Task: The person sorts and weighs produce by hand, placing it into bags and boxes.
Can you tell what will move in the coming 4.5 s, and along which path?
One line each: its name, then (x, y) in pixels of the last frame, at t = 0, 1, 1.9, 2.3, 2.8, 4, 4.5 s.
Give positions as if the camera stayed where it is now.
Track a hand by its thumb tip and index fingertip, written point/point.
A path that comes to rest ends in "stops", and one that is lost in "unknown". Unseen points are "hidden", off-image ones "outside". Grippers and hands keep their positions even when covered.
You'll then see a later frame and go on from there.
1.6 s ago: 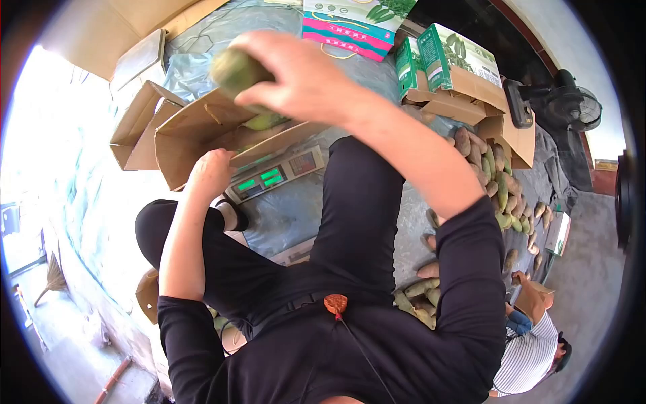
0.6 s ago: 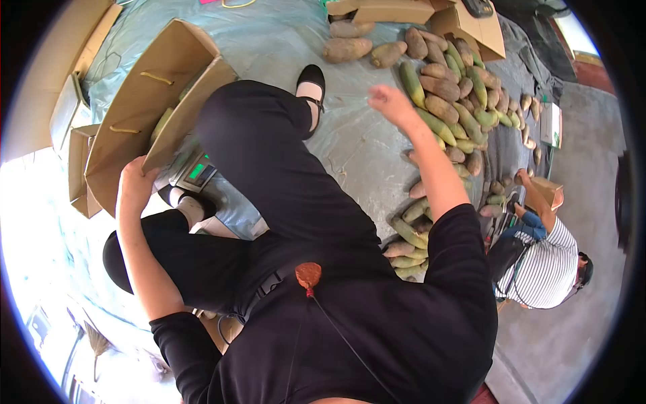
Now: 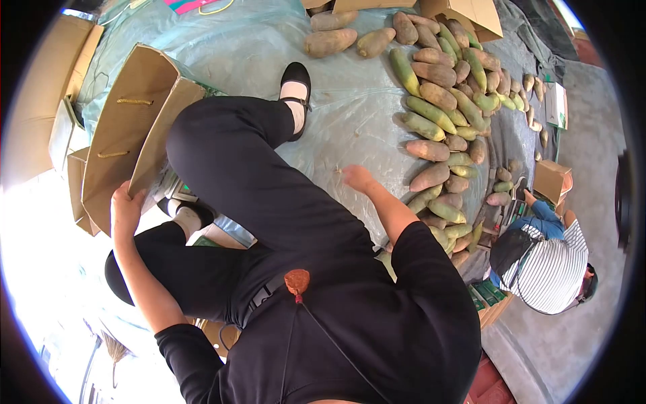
cardboard gift box with yellow handles: (139, 136) (144, 129) (136, 141) (126, 143) (124, 149) (139, 134) (144, 132)
brown soil-covered radish: (428, 150) (430, 152) (427, 153) (389, 131) outside (161, 115) (161, 115)
right hand: (342, 181)/(343, 173) (409, 155)/(407, 151) (407, 162)/(406, 147) (387, 116)/(392, 104) outside (347, 126)/(347, 120) (405, 125)/(409, 109)

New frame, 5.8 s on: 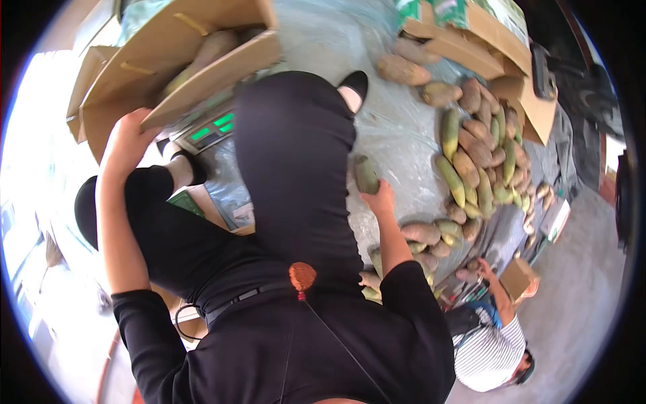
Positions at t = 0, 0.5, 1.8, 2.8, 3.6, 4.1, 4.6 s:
cardboard gift box with yellow handles: (177, 71) (159, 70) (171, 70) (187, 62) (185, 63) (180, 65) (166, 64)
dark green radish with yellow end: (365, 175) (394, 162) (163, 80) stops
light green radish: (450, 180) (450, 180) hidden (451, 179) (427, 202) (424, 215) (421, 194)
left hand: (156, 130)/(154, 121) (131, 146)/(136, 129) (128, 146)/(134, 133) (152, 133)/(148, 129) (151, 133)/(147, 128) (152, 135)/(150, 126) (149, 138)/(148, 128)
right hand: (362, 196)/(380, 180) (380, 167)/(395, 154) (347, 37)/(357, 26) (439, 176)/(450, 169) (426, 204)/(431, 189) (406, 231)/(407, 210) (417, 192)/(429, 183)

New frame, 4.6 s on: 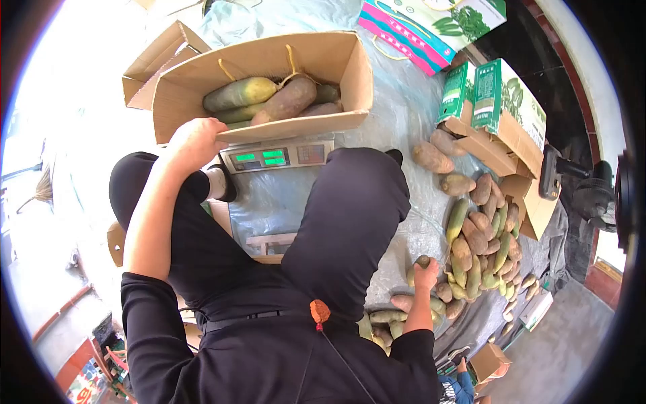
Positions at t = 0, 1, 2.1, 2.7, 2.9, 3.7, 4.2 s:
cardboard gift box with yellow handles: (262, 88) (247, 88) (247, 89) (257, 89) (257, 90) (278, 96) (273, 91)
light green radish: (419, 269) (319, 51) (281, 77) (330, 58) (259, 74) (269, 93) (269, 93)
left hand: (222, 145)/(222, 135) (215, 144)/(212, 140) (217, 143)/(214, 142) (218, 142)/(216, 137) (221, 143)/(220, 134) (236, 142)/(242, 129) (232, 139)/(235, 128)
right hand: (417, 266)/(429, 260) (306, 45)/(317, 18) (267, 82)/(251, 55) (329, 52)/(340, 21) (275, 68)/(288, 34) (362, 264)/(363, 265) (379, 256)/(375, 257)

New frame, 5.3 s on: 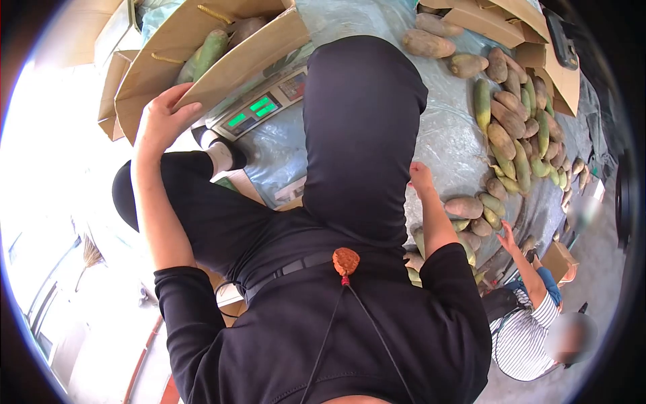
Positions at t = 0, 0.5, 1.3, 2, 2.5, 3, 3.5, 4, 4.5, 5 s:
cardboard gift box with yellow handles: (212, 61) (219, 52) (217, 49) (216, 46) (217, 49) (207, 57) (214, 43) (200, 45) (210, 49) (210, 49)
left hand: (195, 107)/(194, 89) (188, 100)/(188, 80) (198, 99)/(196, 84) (201, 100)/(201, 86) (202, 104)/(201, 84) (200, 104)/(199, 83) (197, 105)/(197, 82) (202, 105)/(200, 81) (198, 102)/(201, 76) (187, 100)/(190, 75)
right hand: (407, 168)/(407, 165) (408, 164)/(409, 161) (408, 161)/(409, 160) (404, 159)/(404, 156) (443, 106)/(444, 100) outside outside outside (254, 3)/outside (250, 9)/(249, 2)

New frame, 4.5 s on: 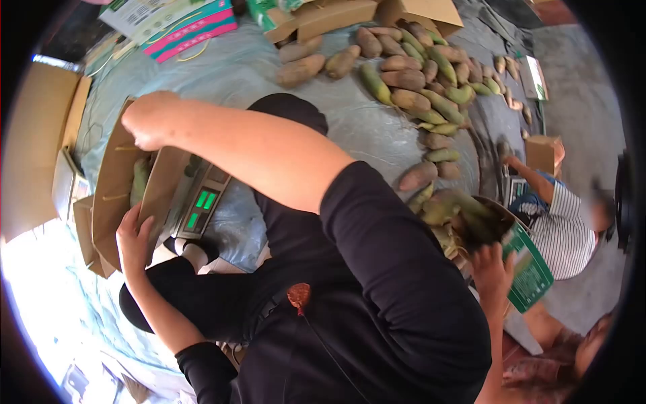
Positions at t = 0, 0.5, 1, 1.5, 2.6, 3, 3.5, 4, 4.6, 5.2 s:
cardboard gift box with yellow handles: (136, 182) (137, 182) (139, 181) (141, 182) (120, 201) (127, 195) (124, 192) (109, 248) (121, 300) (174, 323)
left hand: (149, 221)/(142, 202) (141, 222)/(135, 205) (136, 228)/(132, 211) (136, 226)/(131, 209) (96, 255)/(87, 256) (109, 254)/(114, 261) (116, 247)/(118, 248) (120, 262)/(123, 271) (127, 329)/(125, 326) (173, 352)/(172, 351)
right hand: (143, 140)/(142, 134) (143, 145)/(141, 138) (138, 154)/(134, 150) (139, 157)/(132, 150) (154, 116)/(162, 102) (155, 119)/(163, 106) (160, 120)/(169, 107) (142, 122)/(153, 110) (115, 254)/(119, 244) (146, 291)/(149, 286)

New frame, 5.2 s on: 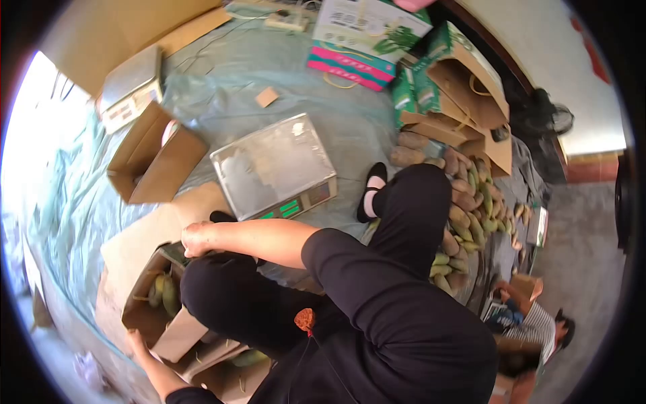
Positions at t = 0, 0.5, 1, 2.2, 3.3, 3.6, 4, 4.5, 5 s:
cardboard gift box with yellow handles: (167, 301) (166, 302) (178, 306) (434, 282) hidden hidden hidden hidden hidden
empty cardboard gift box with yellow handles: (517, 359) (517, 359) (517, 359) (483, 225) (442, 131) (320, 120) (275, 150) (307, 153) (322, 152)
left hand: (136, 327)/(134, 325) (166, 304)/(167, 308) (149, 275)/(154, 282) (467, 194)/(484, 195) (432, 135)/(432, 129) (313, 164)/(306, 159) (260, 209)/(249, 202) (301, 197)/(303, 167) (317, 193)/(312, 170)
right hand: (190, 255)/(193, 252) (297, 181)/(293, 180) (363, 193)/(357, 190) unknown

